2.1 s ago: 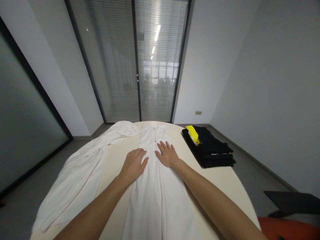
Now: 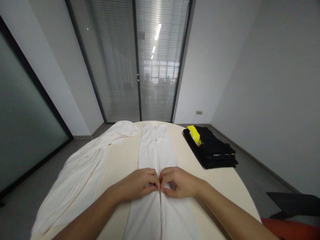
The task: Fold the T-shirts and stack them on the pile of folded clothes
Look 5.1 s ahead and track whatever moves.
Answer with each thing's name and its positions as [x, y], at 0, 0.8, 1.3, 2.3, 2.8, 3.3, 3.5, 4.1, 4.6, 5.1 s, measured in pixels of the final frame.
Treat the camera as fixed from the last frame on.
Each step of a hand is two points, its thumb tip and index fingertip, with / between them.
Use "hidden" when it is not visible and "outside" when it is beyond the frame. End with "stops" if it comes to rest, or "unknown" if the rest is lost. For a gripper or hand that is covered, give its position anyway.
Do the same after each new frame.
white T-shirt: [159, 193] [158, 185] [159, 185] [158, 186] [159, 185] [159, 184] [159, 184] [161, 173] stops
left hand: [156, 190]/[159, 194] [149, 216]/[157, 199] [151, 211]/[155, 202] [138, 162]/[141, 155] [139, 169]/[140, 171] [147, 181]/[144, 185] [148, 195]/[145, 194] [154, 201]/[158, 185] [161, 179]/[161, 177] [160, 180]/[163, 178]
right hand: [165, 192]/[161, 194] [167, 206]/[160, 204] [167, 213]/[164, 207] outside outside unknown

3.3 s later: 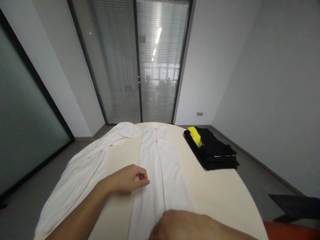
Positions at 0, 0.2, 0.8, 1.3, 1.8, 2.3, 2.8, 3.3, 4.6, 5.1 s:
white T-shirt: [160, 185] [160, 184] [162, 174] [161, 175] [160, 175] [161, 172] [161, 171] [161, 181] [162, 191] [163, 185]
left hand: [148, 182]/[145, 185] [149, 195]/[146, 194] [155, 201]/[159, 186] [162, 180]/[162, 178] [161, 181]/[164, 179] [159, 174]/[160, 174] [152, 178]/[154, 167] [143, 196]/[148, 189] [144, 195]/[150, 188] [147, 161]/[146, 154]

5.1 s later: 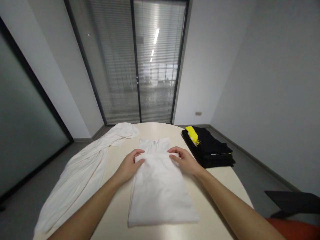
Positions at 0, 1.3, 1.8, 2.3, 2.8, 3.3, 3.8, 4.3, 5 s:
white T-shirt: [160, 183] [160, 192] [161, 192] [161, 192] [161, 193] [162, 192] [160, 185] stops
left hand: [144, 160]/[144, 153] [143, 158]/[143, 148] [144, 161]/[147, 149] [147, 168]/[151, 156] [144, 166]/[148, 154] [140, 155]/[145, 153] [141, 150]/[140, 144] [138, 162]/[135, 152] [138, 168]/[136, 161]
right hand: [170, 157]/[168, 153] [171, 156]/[168, 149] [168, 158]/[167, 148] [171, 163]/[165, 160] [169, 162]/[166, 151] [169, 153]/[167, 153] [170, 147]/[169, 143] [170, 154]/[169, 142] [165, 161]/[165, 153]

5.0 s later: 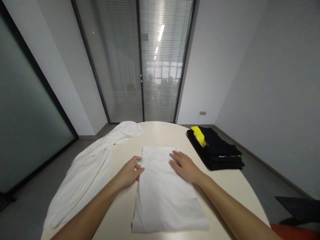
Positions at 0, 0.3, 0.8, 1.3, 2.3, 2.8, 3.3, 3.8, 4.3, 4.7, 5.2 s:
white T-shirt: [165, 187] [164, 174] [164, 174] [164, 175] [165, 173] [165, 175] [164, 177] [167, 196] [168, 196] [167, 197] [166, 183]
left hand: [144, 168]/[142, 161] [143, 159]/[141, 154] [145, 176]/[142, 170] [140, 202]/[139, 186] [150, 184]/[152, 164] [148, 175]/[150, 162] [145, 163]/[147, 159] [144, 167]/[140, 168] [145, 160]/[145, 150] [147, 164]/[148, 160] [146, 151]/[146, 146]
right hand: [171, 162]/[171, 153] [171, 155]/[171, 148] [174, 159]/[174, 153] [173, 162]/[174, 153] [163, 222]/[146, 185] [164, 208]/[151, 182] [176, 158]/[175, 153] [177, 167]/[180, 161] [176, 160]/[176, 156] [179, 160]/[179, 158] [177, 153]/[177, 150]

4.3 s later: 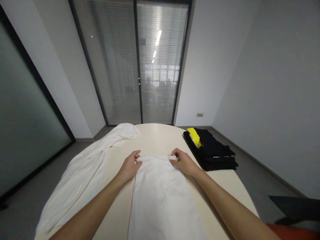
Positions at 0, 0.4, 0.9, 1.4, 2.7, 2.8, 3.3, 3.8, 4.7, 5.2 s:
white T-shirt: [162, 197] [162, 198] [160, 184] [161, 191] [156, 166] [156, 166] [154, 166] [154, 167] [156, 168] [157, 167]
left hand: [140, 162]/[141, 152] [142, 165]/[143, 161] [141, 152]/[141, 148] [141, 184]/[143, 180] [133, 176]/[147, 167] [134, 176]/[147, 169] [142, 166]/[145, 165] [140, 175]/[143, 174] [148, 182]/[155, 169] [152, 187]/[160, 175]
right hand: [171, 161]/[171, 157] [173, 161]/[173, 159] [171, 154]/[172, 151] [186, 188]/[185, 178] [174, 171]/[170, 166] [175, 175]/[170, 168] [163, 177]/[161, 164] [163, 174]/[161, 171] [164, 175]/[162, 159] [166, 169]/[164, 155]

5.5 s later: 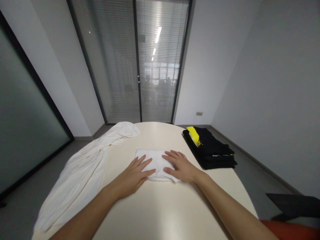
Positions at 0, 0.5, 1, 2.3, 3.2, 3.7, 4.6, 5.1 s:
white T-shirt: [157, 165] [154, 164] [155, 166] [161, 177] [158, 177] [169, 180] [191, 150] [206, 136]
left hand: [145, 177]/[156, 171] [158, 185]/[165, 179] [159, 188]/[166, 180] [150, 174]/[152, 173] [152, 183]/[157, 171] [162, 205]/[172, 192] [156, 184]/[158, 166] [156, 183]/[157, 166]
right hand: [166, 168]/[163, 156] [172, 156]/[169, 157] [171, 160]/[175, 162] [162, 174]/[164, 169] [171, 164]/[172, 158] [171, 160]/[176, 163] [187, 131]/[186, 130] [209, 123]/[213, 121]

